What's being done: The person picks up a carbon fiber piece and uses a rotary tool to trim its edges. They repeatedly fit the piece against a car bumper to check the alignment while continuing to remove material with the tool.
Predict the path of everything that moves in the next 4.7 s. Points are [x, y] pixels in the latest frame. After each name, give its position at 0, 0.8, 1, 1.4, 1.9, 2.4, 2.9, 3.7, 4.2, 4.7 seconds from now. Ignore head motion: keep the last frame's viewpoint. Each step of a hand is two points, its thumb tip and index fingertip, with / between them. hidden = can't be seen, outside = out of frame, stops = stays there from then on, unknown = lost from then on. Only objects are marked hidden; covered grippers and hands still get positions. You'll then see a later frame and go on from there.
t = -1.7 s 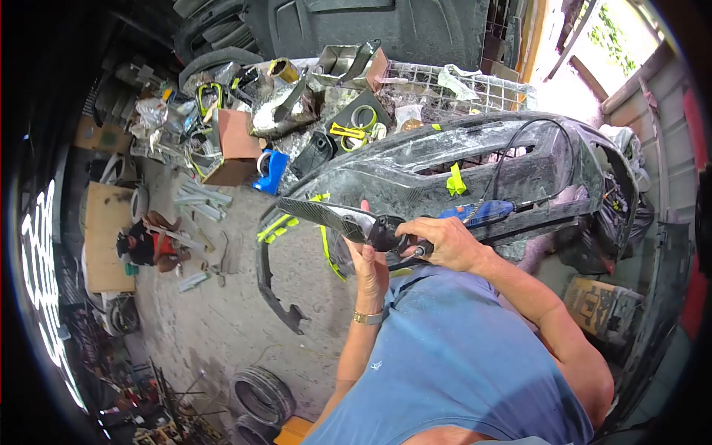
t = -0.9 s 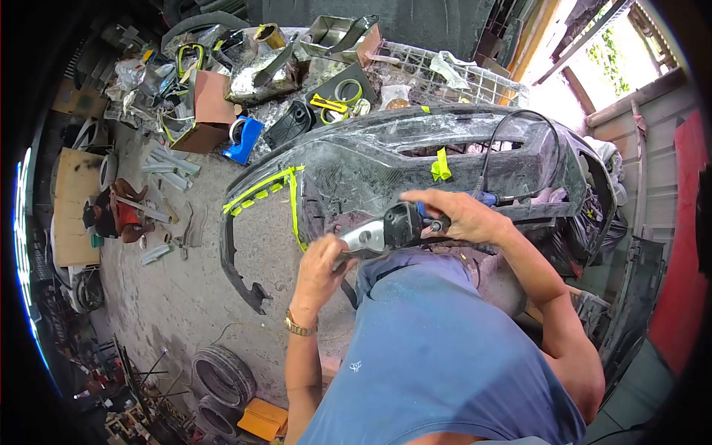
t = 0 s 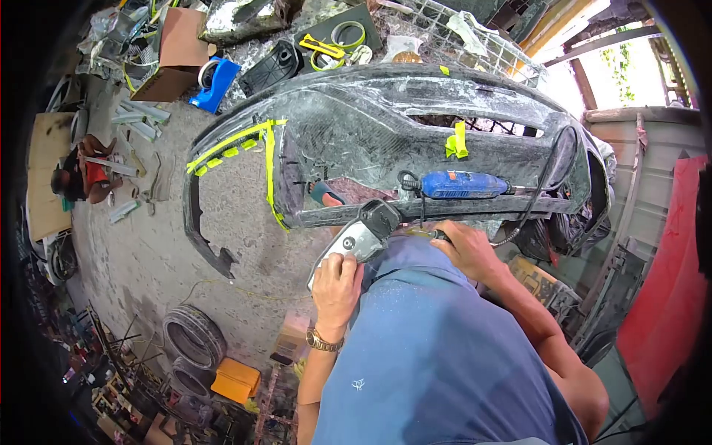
carbon fiber piece with silver base: [358, 237] [364, 233] [362, 231] [352, 229] [360, 227] [357, 230] [366, 225] [365, 232] stops
rotary tool flex-shaft handpiece: [442, 235] [436, 227] [435, 224] [438, 217] [433, 225] [452, 214] [443, 228] [432, 229] [433, 225] [430, 233]
left hand: [360, 267]/[350, 258] [360, 254]/[338, 234] [359, 252]/[336, 232] [345, 244]/[327, 233] [355, 250]/[332, 235] [356, 258]/[355, 255] [360, 256]/[353, 250] [361, 253]/[338, 229] stops
right hand: [434, 244]/[437, 229] [419, 231]/[424, 222] [415, 228]/[421, 218] [418, 218]/[428, 215] [414, 225]/[419, 216] [438, 218]/[441, 205] [430, 233]/[434, 221] [412, 232]/[421, 222] stops

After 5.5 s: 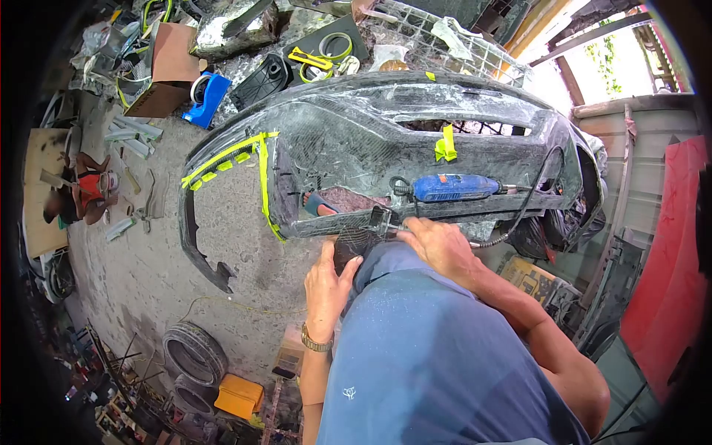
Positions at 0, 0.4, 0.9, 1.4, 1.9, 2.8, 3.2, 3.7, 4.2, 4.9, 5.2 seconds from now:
left hand: [357, 259]/[334, 240] [358, 258]/[335, 238] [360, 258]/[337, 238] [364, 258]/[341, 236] [364, 260]/[340, 236] [361, 261]/[339, 235] [361, 261]/[339, 234] [354, 259]/[332, 232] [356, 260]/[332, 233] [358, 265]/[339, 250] [350, 267]/[342, 263]

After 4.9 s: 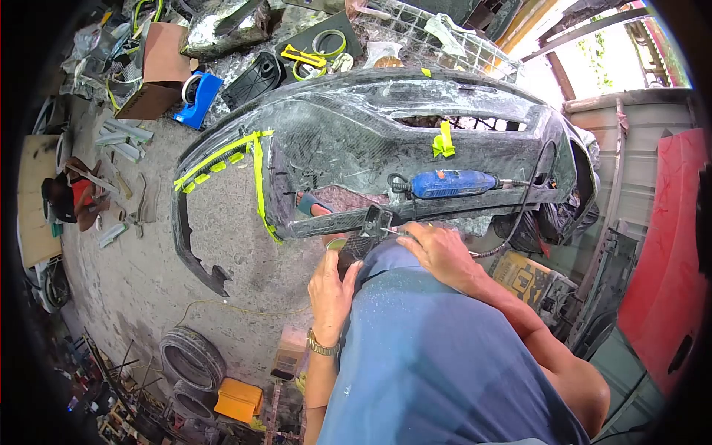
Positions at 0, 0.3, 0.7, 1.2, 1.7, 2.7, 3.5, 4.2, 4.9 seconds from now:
carbon fiber piece with silver base: [363, 239] [351, 230] stops
rotary tool flex-shaft handpiece: [423, 238] [423, 236] [417, 236] [415, 232] [414, 231] stops
left hand: [358, 264]/[338, 249] [350, 267]/[341, 262] [355, 264]/[352, 253] [360, 264]/[365, 236] stops
right hand: [402, 244]/[408, 232] [405, 244]/[412, 235] [399, 238]/[411, 233] [396, 235]/[403, 226] [394, 234]/[400, 226] [393, 237]/[398, 228] [395, 233]/[399, 223] [394, 237]/[396, 226] [391, 235]/[392, 229]

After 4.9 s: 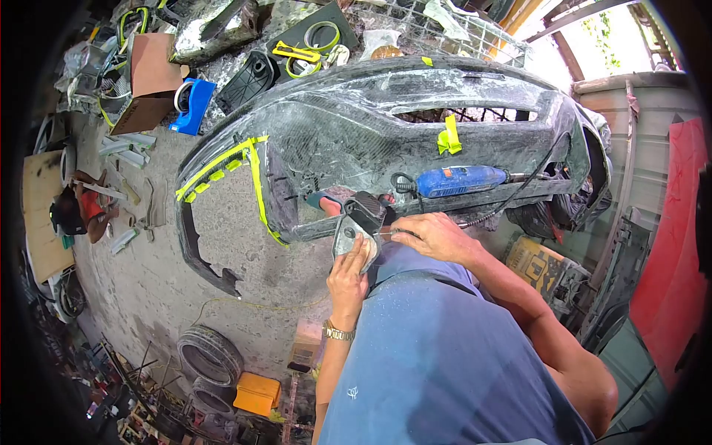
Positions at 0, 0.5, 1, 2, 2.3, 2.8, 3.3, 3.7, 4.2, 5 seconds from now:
carbon fiber piece with silver base: [357, 229] [357, 229] [356, 229] [358, 228] [357, 228] [358, 234] [357, 235] [358, 233] [350, 237] [321, 234]
rotary tool flex-shaft handpiece: [416, 231] [415, 230] [415, 228] [417, 233] [416, 238] [417, 226] [414, 231] [414, 234] [424, 232] [432, 253]
left hand: [360, 271]/[366, 241] [360, 272]/[366, 242] [361, 274]/[365, 243] [361, 272]/[365, 242] [361, 272]/[366, 241] [360, 264]/[367, 240] [361, 267]/[366, 240] [361, 271]/[367, 239] [351, 276]/[357, 248] [344, 268]/[346, 245]
right hand: [396, 240]/[397, 231] [396, 241]/[396, 231] [396, 237]/[396, 228] [399, 246]/[398, 234] [400, 249]/[398, 238] [398, 234]/[403, 227] [396, 240]/[393, 230] [399, 241]/[396, 232] [408, 242]/[405, 229] [415, 267]/[413, 248]

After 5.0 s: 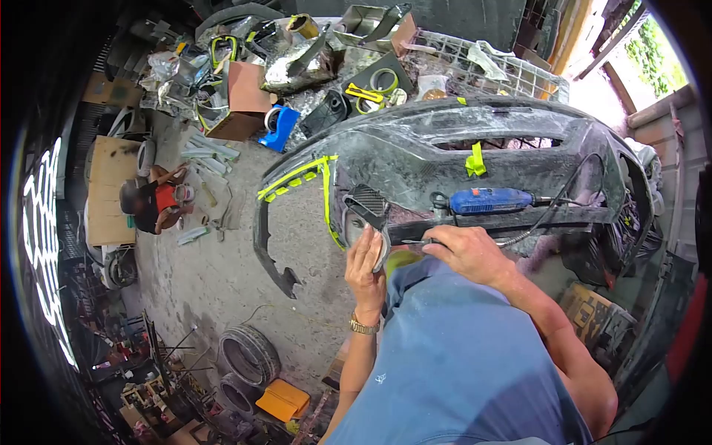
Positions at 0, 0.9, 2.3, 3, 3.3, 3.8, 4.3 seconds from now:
carbon fiber piece with silver base: [365, 224] [367, 227] [372, 242] [378, 241] [379, 249] [361, 237] [364, 241]
rotary tool flex-shaft handpiece: [443, 243] [444, 242] [422, 231] [440, 202] [427, 212] [440, 200] [450, 218]
left hand: [380, 256]/[380, 232] [377, 263]/[376, 241] [373, 249]/[360, 232] [371, 268]/[365, 235] [368, 271]/[365, 226] [306, 272]/[311, 239] [345, 262]/[336, 267]
right hand: [427, 250]/[429, 238] [431, 253]/[433, 238] [411, 235]/[410, 224] [422, 211]/[413, 185] [410, 233]/[413, 232] [428, 209]/[424, 212] [438, 223]/[447, 208]

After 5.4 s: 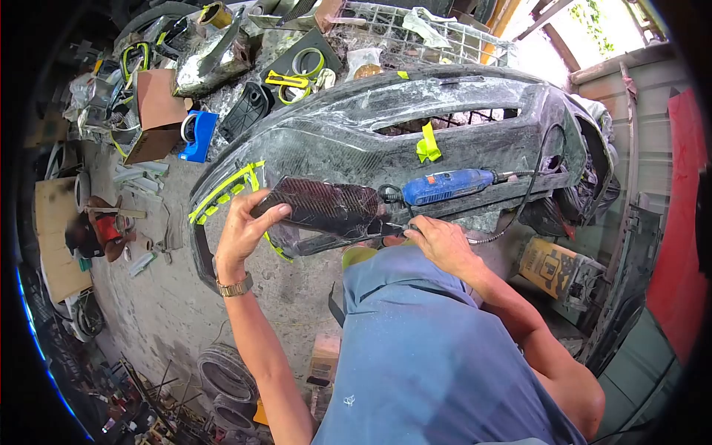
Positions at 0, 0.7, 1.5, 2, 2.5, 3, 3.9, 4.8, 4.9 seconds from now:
carbon fiber piece with silver base: [325, 208] [328, 223] [319, 215] [319, 216] [306, 198] [308, 195] stops
rotary tool flex-shaft handpiece: [425, 230] [429, 229] [418, 224] [413, 228] [419, 215] [411, 219] stops
left hand: [289, 207]/[286, 208] [301, 247]/[278, 248] [289, 226]/[274, 220] [292, 225]/[275, 226] [268, 209]/[263, 208] [267, 199]/[262, 196] stops
right hand: [408, 235]/[415, 226] [415, 234]/[424, 228] [400, 232]/[403, 221] [398, 235]/[401, 223] [405, 223]/[408, 213] [394, 222]/[404, 217] [389, 224]/[394, 212] stops

